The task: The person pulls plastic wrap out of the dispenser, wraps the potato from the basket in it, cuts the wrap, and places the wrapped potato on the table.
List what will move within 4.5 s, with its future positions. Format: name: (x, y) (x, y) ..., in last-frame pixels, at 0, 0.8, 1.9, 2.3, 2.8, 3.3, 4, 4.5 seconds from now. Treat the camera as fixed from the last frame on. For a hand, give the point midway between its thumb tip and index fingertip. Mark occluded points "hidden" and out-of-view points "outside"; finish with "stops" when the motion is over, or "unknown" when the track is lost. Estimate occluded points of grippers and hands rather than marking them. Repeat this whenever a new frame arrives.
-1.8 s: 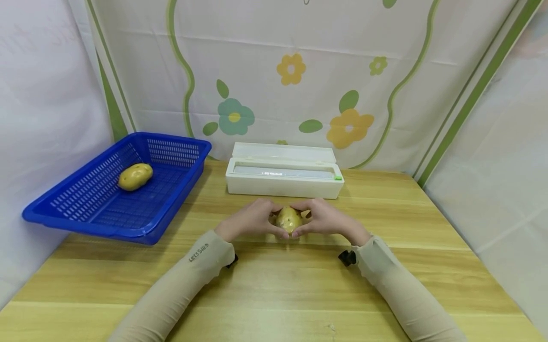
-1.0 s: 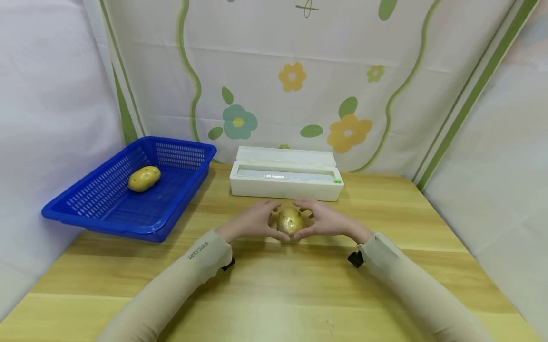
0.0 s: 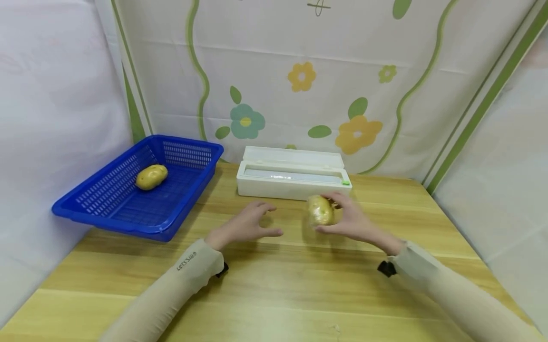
plastic-wrapped potato: (320, 212) (373, 210) stops
left hand: (278, 222) (268, 223) (271, 221) (263, 209) (251, 179) (251, 173) stops
right hand: (318, 216) (376, 209) (375, 208) (375, 206) (356, 186) (336, 179) stops

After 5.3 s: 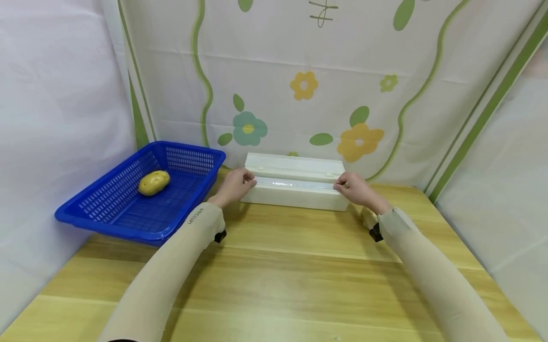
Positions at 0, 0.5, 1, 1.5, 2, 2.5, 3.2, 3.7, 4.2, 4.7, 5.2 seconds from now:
clear plastic wrap sheet: (295, 186) (295, 185) (296, 182) (296, 177) (296, 172) (297, 168) (299, 163) (300, 161) (299, 158) stops
left hand: (254, 180) (253, 182) (254, 173) (250, 165) (249, 154) (248, 145) (245, 136) (244, 131) (243, 127) (242, 122) (242, 119)
right hand: (336, 189) (336, 190) (340, 183) (344, 174) (348, 166) (352, 156) (355, 143) (358, 137) (361, 132) (362, 127) (363, 125)

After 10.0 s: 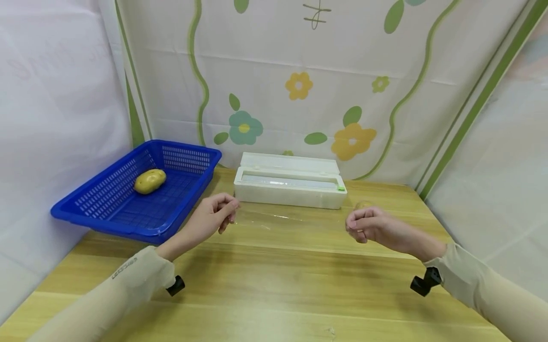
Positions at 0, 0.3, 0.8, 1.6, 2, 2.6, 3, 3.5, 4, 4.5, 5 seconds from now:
clear plastic wrap sheet: (292, 206) (291, 212) (290, 222) (286, 228) stops
left hand: (237, 208) (236, 218) (235, 239) (232, 265) (232, 267) (231, 267) (232, 266) (229, 269) (227, 269) (226, 270) (232, 265)
right hand: (354, 231) (356, 240) (354, 260) (344, 276) (342, 275) (341, 276) (340, 276) (341, 278) (343, 279) stops

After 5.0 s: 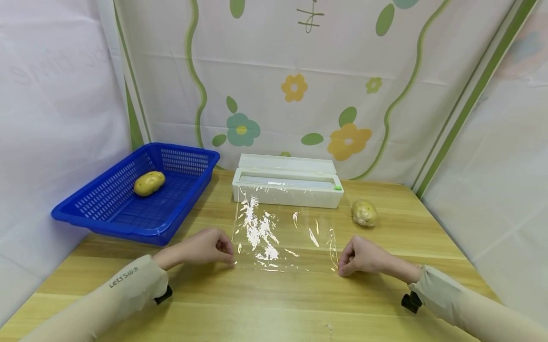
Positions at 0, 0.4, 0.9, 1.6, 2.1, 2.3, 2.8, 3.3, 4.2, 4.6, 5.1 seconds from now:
yellow potato: (149, 183) (149, 183) (149, 183) (149, 183) (149, 183) (149, 183) (149, 183) (150, 182) (165, 187) (166, 186) (170, 187)
left hand: (231, 264) (237, 240) (221, 194) (174, 161) (167, 154) (162, 156) (154, 164) (151, 173) (166, 181) (163, 183) (167, 184)

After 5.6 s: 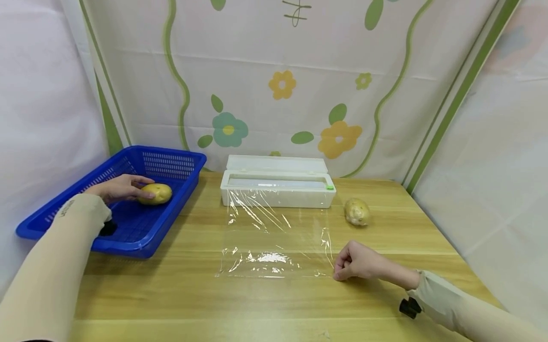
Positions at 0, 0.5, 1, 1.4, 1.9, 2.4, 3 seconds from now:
yellow potato: (155, 194) (156, 193) (157, 193) (157, 194) (152, 190) (149, 171) (168, 164)
left hand: (151, 190) (151, 190) (152, 191) (153, 192) (147, 186) (140, 167) (161, 161)

